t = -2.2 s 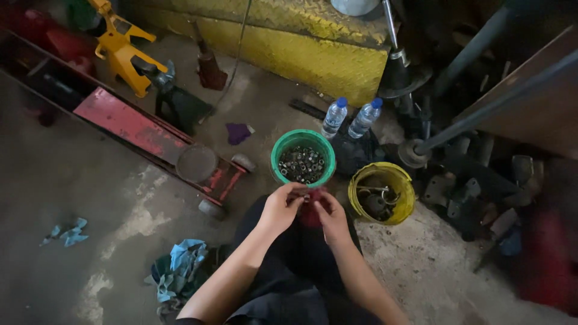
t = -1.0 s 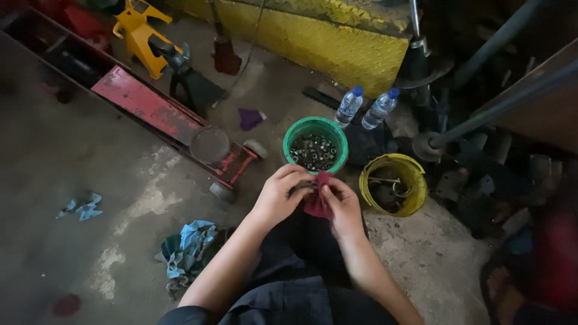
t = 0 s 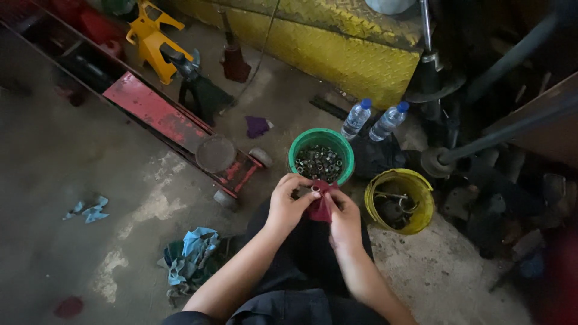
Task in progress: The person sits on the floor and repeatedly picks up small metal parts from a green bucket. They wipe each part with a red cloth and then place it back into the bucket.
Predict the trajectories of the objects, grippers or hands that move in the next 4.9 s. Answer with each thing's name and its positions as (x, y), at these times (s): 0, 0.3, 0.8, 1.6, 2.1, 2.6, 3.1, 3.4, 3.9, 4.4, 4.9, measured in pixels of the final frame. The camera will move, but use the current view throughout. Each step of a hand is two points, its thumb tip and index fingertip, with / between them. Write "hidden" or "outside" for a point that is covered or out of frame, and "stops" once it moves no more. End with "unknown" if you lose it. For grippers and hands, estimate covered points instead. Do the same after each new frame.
red cloth: (321, 203) (317, 198) (329, 183) (325, 183) (323, 194) (331, 199) (323, 219) (325, 218) (329, 207) (335, 202) (337, 200)
small metal nut: (315, 190) (316, 189) (316, 187) hidden hidden (315, 188) (323, 203) (319, 195) (313, 184) hidden hidden
left hand: (317, 195)/(311, 185) (311, 185)/(317, 190) (311, 191)/(315, 184) (313, 200)/(315, 188) (313, 197)/(316, 188) (311, 192)/(311, 178) (318, 208)/(330, 193) (320, 211)/(337, 193) (313, 190)/(313, 173) (310, 169)/(312, 161) (317, 157)/(320, 151)
right hand: (327, 196)/(322, 191) (321, 198)/(320, 190) (323, 194)/(330, 184) (316, 205)/(322, 189) (322, 207)/(328, 194) (336, 199)/(335, 192) (332, 212)/(322, 202) (335, 216)/(327, 207) (336, 206)/(329, 205) (343, 203)/(334, 199) (344, 204)/(336, 198)

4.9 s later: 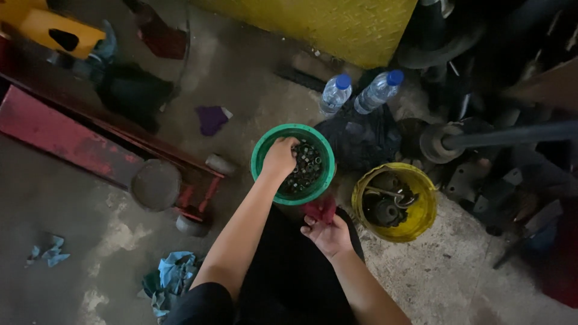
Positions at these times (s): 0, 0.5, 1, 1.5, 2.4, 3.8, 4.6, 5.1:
red cloth: (321, 209) (321, 207) (322, 206) (323, 207) (303, 214) (289, 223) (320, 230) (299, 271)
small metal nut: hidden hidden hidden (303, 153) (281, 211) hidden (270, 241) (285, 294)
left hand: (292, 152)/(296, 143) (303, 159)/(306, 141) (300, 158)/(304, 143) (303, 156)/(304, 146) (279, 214)/(284, 203) (286, 217)/(288, 209) (269, 250)/(268, 235) (283, 303)/(279, 290)
right hand: (329, 213)/(319, 205) (328, 209)/(321, 206) (330, 208)/(324, 205) (331, 208)/(321, 205) (312, 218)/(306, 205) (295, 225)/(291, 214) (322, 244)/(334, 225) (305, 278)/(318, 257)

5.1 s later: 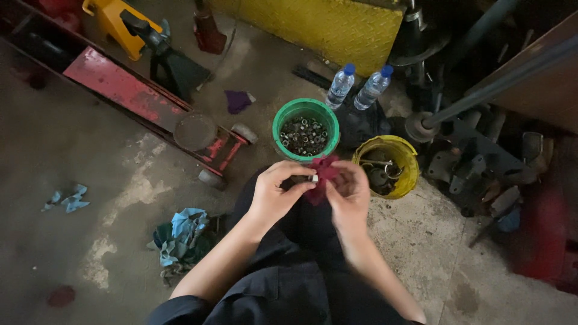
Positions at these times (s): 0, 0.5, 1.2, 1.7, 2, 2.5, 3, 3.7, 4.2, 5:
red cloth: (322, 176) (332, 174) (331, 178) (328, 178) (327, 169) (320, 177) (311, 186) (310, 180) stops
small metal nut: (314, 178) (321, 185) (323, 186) (320, 180) (312, 178) (318, 181) (308, 170) (303, 143) hidden hidden
left hand: (312, 187)/(311, 173) (317, 192)/(318, 179) (315, 190)/(323, 181) (313, 185)/(315, 173) (309, 179)/(310, 174) (312, 184)/(317, 175) (307, 175)/(306, 167) (303, 143)/(305, 139) (307, 141)/(311, 133) (301, 140)/(303, 127)
right hand: (326, 182)/(337, 164) (325, 189)/(343, 170) (330, 185)/(341, 172) (328, 186)/(338, 171) (324, 185)/(328, 177) (325, 187)/(334, 169) (323, 190)/(316, 173) stops

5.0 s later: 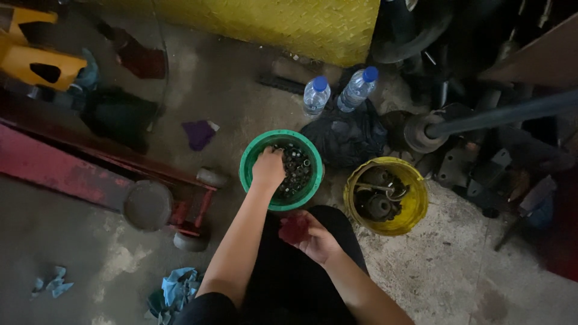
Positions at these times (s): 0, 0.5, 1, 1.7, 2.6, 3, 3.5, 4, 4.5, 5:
red cloth: (294, 228) (294, 228) (295, 228) (291, 217) (291, 211) (291, 212) (290, 211) (289, 208) (292, 206) (295, 232)
small metal nut: hidden hidden hidden hidden hidden hidden hidden (283, 157) (276, 217) (280, 232)
left hand: (280, 167)/(280, 150) (285, 157)/(288, 149) (294, 173)/(292, 164) (273, 170)/(278, 162) (293, 147)/(290, 138) (286, 164)/(288, 152) (277, 154)/(277, 146) (283, 164)/(277, 159) (279, 222)/(272, 219) (279, 240)/(271, 222)
right hand: (311, 229)/(298, 214) (310, 228)/(297, 212) (310, 227)/(298, 212) (306, 216)/(295, 200) (306, 210)/(292, 195) (305, 210)/(290, 195) (303, 208)/(290, 195) (302, 207)/(291, 191) (310, 204)/(298, 191) (303, 234)/(299, 213)

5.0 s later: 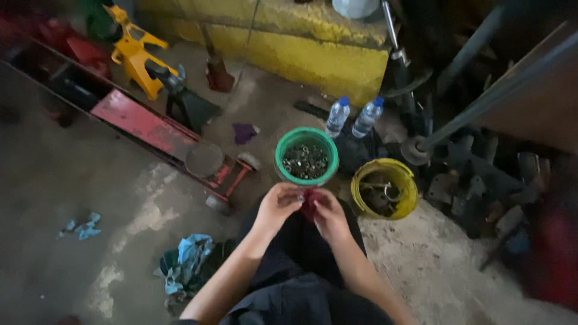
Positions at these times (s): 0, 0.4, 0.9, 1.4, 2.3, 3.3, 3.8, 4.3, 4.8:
red cloth: (311, 204) (317, 197) (320, 197) (325, 205) (326, 206) (322, 217) (326, 209) (319, 207) (313, 210)
small metal nut: (301, 198) (307, 195) (311, 204) (317, 203) (318, 204) (316, 214) (316, 213) (310, 199) (292, 193)
left hand: (298, 204)/(296, 188) (303, 200)/(307, 191) (308, 208)/(312, 200) (315, 207)/(314, 195) (316, 209)/(316, 196) (315, 219)/(313, 205) (314, 220)/(315, 208) (309, 207)/(312, 192) (290, 193)/(294, 187)
right hand: (317, 205)/(316, 191) (316, 205)/(319, 195) (323, 210)/(318, 204) (325, 209)/(331, 201) (326, 211)/(331, 204) (322, 216)/(326, 209) (327, 218)/(331, 207) (330, 203)/(324, 194) (324, 207)/(317, 202)

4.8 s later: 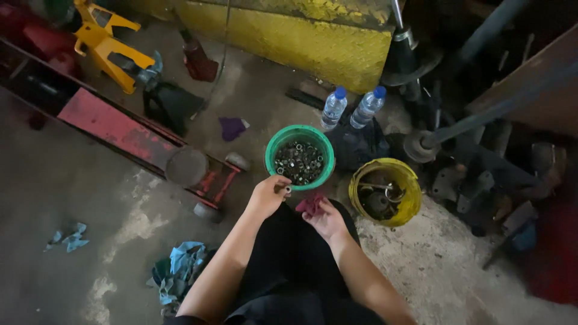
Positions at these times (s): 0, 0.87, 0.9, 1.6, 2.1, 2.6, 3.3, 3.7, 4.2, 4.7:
left hand: (285, 190)/(289, 183) (306, 156)/(308, 153) (306, 156)/(308, 152) (312, 158)/(310, 153) (295, 162)/(292, 157) (304, 169)/(307, 159) (306, 162)/(314, 151) (306, 155)/(308, 151) (311, 159)/(311, 154) (311, 160)/(307, 156)

